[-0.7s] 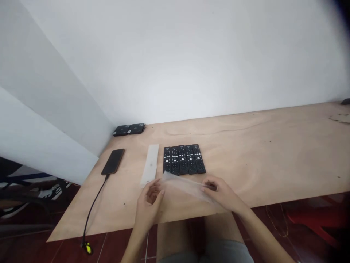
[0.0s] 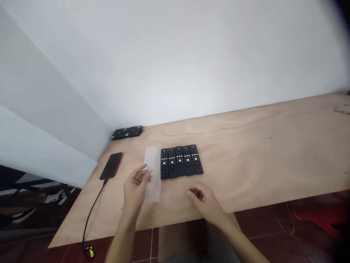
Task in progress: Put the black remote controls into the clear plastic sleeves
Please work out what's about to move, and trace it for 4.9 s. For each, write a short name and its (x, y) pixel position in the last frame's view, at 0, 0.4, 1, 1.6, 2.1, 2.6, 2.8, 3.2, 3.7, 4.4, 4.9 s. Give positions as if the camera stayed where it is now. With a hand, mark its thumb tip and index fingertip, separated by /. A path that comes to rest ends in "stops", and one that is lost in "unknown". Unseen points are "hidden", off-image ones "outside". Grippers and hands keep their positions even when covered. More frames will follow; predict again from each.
black remote control: (165, 164) (165, 164) (165, 164) (177, 198) (189, 197) stops
clear plastic sleeve: (153, 174) (148, 169) stops
left hand: (151, 172)/(147, 165) (146, 163)/(145, 157) (164, 190)/(170, 185) (187, 221)/(191, 206) (176, 197)/(178, 193) (179, 196)/(180, 194) (180, 199)/(181, 190) (170, 203)/(170, 190) (178, 204)/(180, 192) (172, 206)/(173, 196) (175, 206)/(177, 197)
right hand: (188, 191)/(188, 195) (190, 191)/(188, 196) (190, 191)/(189, 198) (193, 220)/(188, 209) (204, 194)/(198, 185) (201, 200)/(196, 188) stops

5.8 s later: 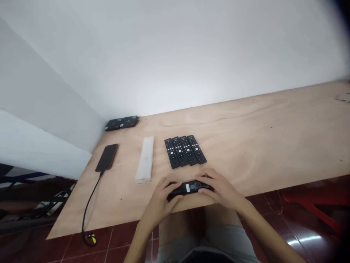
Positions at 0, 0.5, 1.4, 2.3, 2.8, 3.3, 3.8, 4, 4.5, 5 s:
black remote control: (189, 188) (189, 189) (207, 181) (212, 187) (209, 188) (210, 191) (206, 189) (200, 191) (196, 188) (189, 188)
clear plastic sleeve: (145, 159) (145, 159) (167, 169) (172, 179) (165, 185) (178, 195) (180, 199) (185, 195) (197, 187) (194, 190)
left hand: (181, 195)/(183, 184) (182, 196)/(184, 184) (179, 184)/(180, 184) (191, 189)/(191, 188) (183, 201)/(191, 191) (205, 199)/(208, 182) (193, 200)/(196, 180) (201, 197)/(205, 179) (212, 194)/(210, 175) (185, 193)/(197, 182)
right hand: (200, 190)/(194, 180) (198, 196)/(192, 182) (212, 188)/(206, 177) (219, 195)/(212, 182) (216, 197)/(209, 184) (217, 198)/(207, 184) (226, 179)/(219, 167) (224, 182)/(215, 172) (219, 176)/(214, 167) (219, 182)/(219, 188)

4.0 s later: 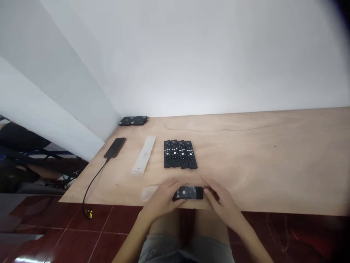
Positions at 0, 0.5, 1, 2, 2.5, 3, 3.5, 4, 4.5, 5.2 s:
black remote control: (184, 193) (181, 189) (175, 188) (160, 153) stops
black remote control: (167, 154) (167, 154) (167, 154) (167, 154) (167, 165) (172, 185) (176, 189) (177, 192) stops
clear plastic sleeve: (169, 193) (182, 189) (178, 190) (159, 156) (159, 159) stops
left hand: (184, 199)/(190, 183) (194, 199)/(196, 180) (171, 192)/(183, 185) (157, 164)/(164, 154) (159, 179)/(173, 172) (173, 197)/(179, 192) (168, 187)/(171, 184) (170, 191)/(173, 186) (175, 191)/(176, 186) (170, 196)/(175, 182)
right hand: (208, 190)/(202, 179) (203, 183)/(203, 174) (202, 189)/(202, 195) (186, 177)/(181, 166) (184, 179)/(179, 170) (181, 203)/(175, 191) (187, 192)/(183, 180) (183, 197)/(179, 185) stops

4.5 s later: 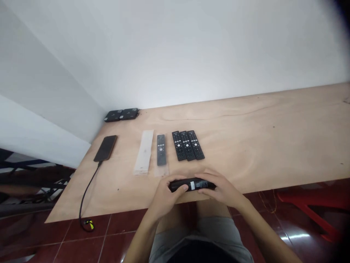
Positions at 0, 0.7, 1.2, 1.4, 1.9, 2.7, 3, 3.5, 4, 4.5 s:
black remote control: (192, 185) (191, 183) (191, 184) (191, 184) (191, 186) (195, 181) (198, 177) (206, 180) (218, 200) (212, 191)
clear plastic sleeve: hidden hidden hidden hidden hidden (144, 152) (144, 152) (155, 168) (169, 178) (171, 181)
left hand: (188, 185)/(187, 179) (182, 191)/(185, 176) (172, 194)/(172, 178) (172, 193)/(171, 179) (183, 194)/(183, 183) (171, 184)/(176, 176) (138, 173)/(142, 168) (169, 187)/(171, 187) (191, 192)/(194, 190) (187, 196)/(197, 192)
right hand: (199, 191)/(194, 176) (197, 190)/(191, 175) (198, 191)/(192, 175) (198, 191)/(192, 176) (197, 192)/(193, 177) (201, 184)/(196, 175) (203, 174)/(199, 172) (210, 188)/(203, 174) (225, 211)/(213, 195) (222, 198)/(210, 184)

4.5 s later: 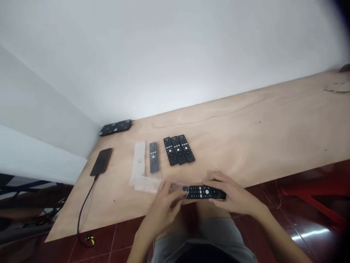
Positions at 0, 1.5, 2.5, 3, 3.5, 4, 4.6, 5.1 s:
black remote control: (204, 192) (173, 191) (184, 188) (181, 187) (165, 175) (159, 157) (159, 154) (161, 151)
clear plastic sleeve: (161, 187) (170, 192) (182, 189) (181, 187) (165, 175) (160, 160) (160, 158) (162, 155)
left hand: (180, 200)/(188, 195) (185, 191)/(191, 176) (193, 196)/(196, 181) (158, 181)/(159, 179) (156, 181)/(157, 171) (157, 182)/(161, 174) (160, 182)/(162, 166) (163, 178)/(166, 165)
right hand: (213, 198)/(199, 186) (195, 179)/(192, 168) (202, 189)/(194, 184) (202, 199)/(193, 191) (174, 191)/(171, 189) (165, 186)/(159, 171) (169, 185)/(163, 177) (173, 183)/(167, 170)

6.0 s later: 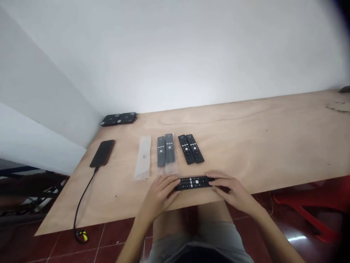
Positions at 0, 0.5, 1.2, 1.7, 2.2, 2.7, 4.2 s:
black remote control: (195, 182) (189, 184) (189, 184) (188, 185) (189, 185) (190, 185) (206, 183)
clear plastic sleeve: (143, 157) (143, 157) (143, 157) (143, 157) (143, 157) (143, 157) (161, 174)
left hand: (178, 190)/(183, 181) (178, 185)/(176, 182) (177, 188)/(179, 178) (165, 196)/(166, 182) (174, 193)/(178, 181) (180, 192)/(184, 181) (179, 193)/(183, 189)
right hand: (215, 186)/(208, 185) (199, 187)/(195, 174) (200, 187)/(195, 175) (201, 188)/(195, 175) (201, 188)/(195, 175) (200, 189)/(194, 177) (212, 189)/(204, 175)

